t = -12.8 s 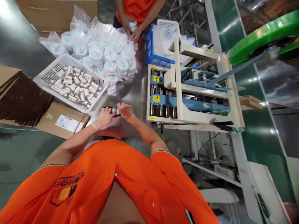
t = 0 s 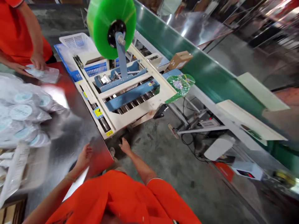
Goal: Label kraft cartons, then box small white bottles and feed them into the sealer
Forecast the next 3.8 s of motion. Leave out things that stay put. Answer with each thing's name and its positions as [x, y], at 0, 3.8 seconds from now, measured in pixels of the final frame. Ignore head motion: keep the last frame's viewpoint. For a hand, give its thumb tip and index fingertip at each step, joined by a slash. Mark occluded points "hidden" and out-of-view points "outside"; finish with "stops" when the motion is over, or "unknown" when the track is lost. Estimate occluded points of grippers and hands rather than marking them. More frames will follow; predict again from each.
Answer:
right hand: [121, 145]/[122, 140] [38, 181]/[55, 175]

